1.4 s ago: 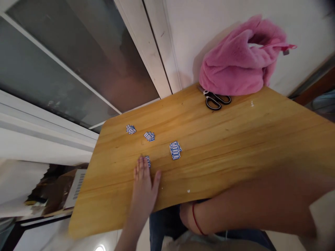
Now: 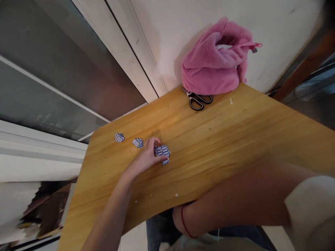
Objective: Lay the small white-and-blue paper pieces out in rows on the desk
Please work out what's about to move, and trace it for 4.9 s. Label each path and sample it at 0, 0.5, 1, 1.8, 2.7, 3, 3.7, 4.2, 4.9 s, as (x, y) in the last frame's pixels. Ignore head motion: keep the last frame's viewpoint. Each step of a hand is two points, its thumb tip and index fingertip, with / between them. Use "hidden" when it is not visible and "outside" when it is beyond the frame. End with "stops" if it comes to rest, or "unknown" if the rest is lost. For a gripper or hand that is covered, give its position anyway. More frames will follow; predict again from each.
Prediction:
bunch of white-and-blue paper pieces: (164, 153) (166, 157) (165, 164) (141, 156) (145, 155) (154, 156) (155, 157) stops
left hand: (166, 155)/(160, 145) (169, 160)/(163, 152) (167, 166)/(165, 165) (139, 155)/(139, 154) (141, 156)/(142, 154) (149, 162)/(152, 159) (152, 160)/(151, 156) (151, 162)/(153, 159) (152, 163)/(152, 160)

